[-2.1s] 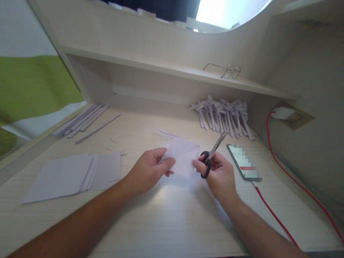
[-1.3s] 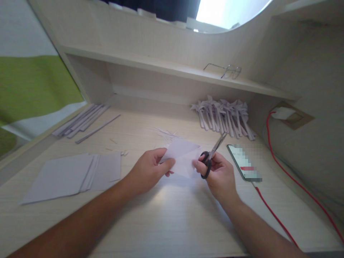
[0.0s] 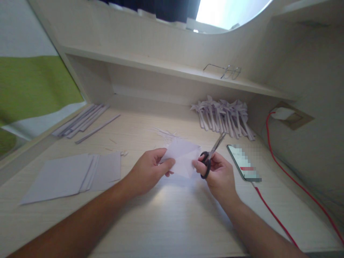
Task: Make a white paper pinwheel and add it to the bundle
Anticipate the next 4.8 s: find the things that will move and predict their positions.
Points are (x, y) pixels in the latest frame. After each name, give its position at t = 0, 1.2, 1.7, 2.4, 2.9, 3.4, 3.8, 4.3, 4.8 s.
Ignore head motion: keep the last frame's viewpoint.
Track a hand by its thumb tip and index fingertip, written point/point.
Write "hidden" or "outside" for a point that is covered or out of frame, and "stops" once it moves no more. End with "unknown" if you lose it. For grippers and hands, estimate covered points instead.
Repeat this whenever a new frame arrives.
white paper square: (181, 158) (181, 157) (180, 157) (181, 157) (164, 134) (166, 136) stops
black-handled scissors: (210, 156) (210, 156) (209, 156) (210, 157) (184, 170) stops
left hand: (177, 161)/(177, 166) (177, 160)/(176, 166) (176, 161)/(175, 167) (178, 163)/(176, 169) (162, 140)/(160, 145) (165, 143)/(162, 149) stops
right hand: (193, 161)/(200, 161) (193, 161)/(200, 161) (193, 161)/(200, 161) (194, 161)/(200, 160) (177, 182)/(181, 180) (175, 187)/(183, 184) stops

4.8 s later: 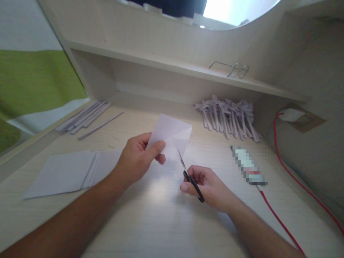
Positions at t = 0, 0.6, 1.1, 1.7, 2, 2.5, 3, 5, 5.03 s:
white paper square: (170, 137) (170, 137) (172, 140) (175, 142) (171, 136) (173, 142) (180, 149) (171, 161) (172, 161)
black-handled scissors: (187, 172) (187, 171) (188, 171) (188, 171) (189, 169) (203, 156) (206, 149) stops
left hand: (168, 143)/(165, 149) (167, 141)/(164, 149) (169, 145)/(166, 153) (172, 147)/(169, 153) (168, 142)/(166, 147) (171, 147)/(164, 153) (176, 155)/(174, 157) (178, 159)/(175, 161) (178, 159)/(175, 161)
right hand: (178, 187)/(188, 184) (178, 184)/(192, 184) (178, 184)/(193, 185) (179, 182)/(193, 184) (183, 183)/(192, 182) (202, 160)/(208, 160) (184, 160)/(182, 161) (189, 169)/(191, 148) (191, 170)/(192, 148)

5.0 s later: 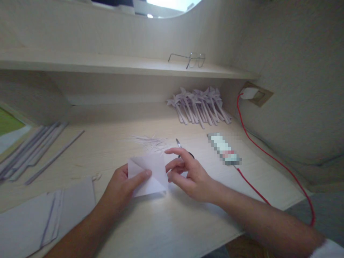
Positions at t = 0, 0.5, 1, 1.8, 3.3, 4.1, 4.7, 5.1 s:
white paper square: (148, 174) (149, 176) (150, 178) (152, 177) (151, 176) (151, 175) (153, 177) (153, 193)
left hand: (154, 170)/(154, 171) (154, 174)/(154, 172) (156, 176)/(153, 177) (158, 177)/(159, 178) (157, 174)/(160, 167) (158, 173)/(157, 172) (153, 177)/(153, 171) (151, 195)/(154, 194)
right hand: (171, 177)/(166, 154) (171, 187)/(165, 188) (169, 190)/(166, 190) (171, 187)/(168, 188) (171, 179)/(170, 177) (170, 176)/(169, 173) (174, 176)/(167, 176) (175, 188)/(165, 190)

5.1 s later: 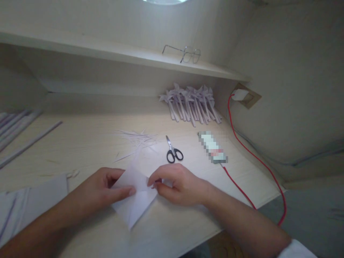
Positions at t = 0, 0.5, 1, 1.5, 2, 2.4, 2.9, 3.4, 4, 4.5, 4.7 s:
white paper square: (135, 192) (135, 187) (131, 175) (130, 174) (136, 181) (137, 187) (132, 177) (130, 174) (133, 175) (134, 174) (137, 177)
left hand: (133, 194)/(136, 193) (140, 188)/(139, 193) (135, 171)/(137, 172) (135, 170)/(138, 170) (134, 178)/(134, 169) (141, 188)/(139, 190) (137, 176)/(137, 179) (135, 172)/(138, 173) (138, 175)/(139, 176) (139, 174)/(139, 173) (136, 175)/(137, 170)
right hand: (159, 186)/(148, 188) (162, 169)/(153, 169) (150, 192)/(143, 195) (152, 184)/(148, 184) (158, 180)/(154, 176) (158, 176)/(156, 175) (162, 167)/(160, 160) (151, 189)/(146, 191) (152, 185)/(151, 184) (153, 179)/(153, 174) (156, 175)/(157, 170)

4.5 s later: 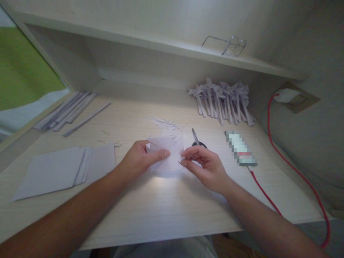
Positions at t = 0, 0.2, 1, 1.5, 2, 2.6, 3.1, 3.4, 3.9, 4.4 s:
white paper square: (167, 154) (169, 157) (164, 154) (166, 155) (166, 154) (166, 153) (128, 132) (100, 116) (148, 140) (148, 139)
black-handled scissors: (197, 142) (197, 142) (197, 142) (197, 142) (197, 142) (197, 142) (197, 142) (197, 142) (198, 142) (206, 143)
right hand: (182, 162)/(182, 158) (185, 159)/(186, 155) (181, 171)/(174, 167) (180, 169)/(178, 168) (182, 164)/(182, 162) (178, 162)/(184, 159) (174, 139)/(172, 139) (147, 138)/(144, 137) (198, 149)/(204, 152) (206, 150)/(207, 154)

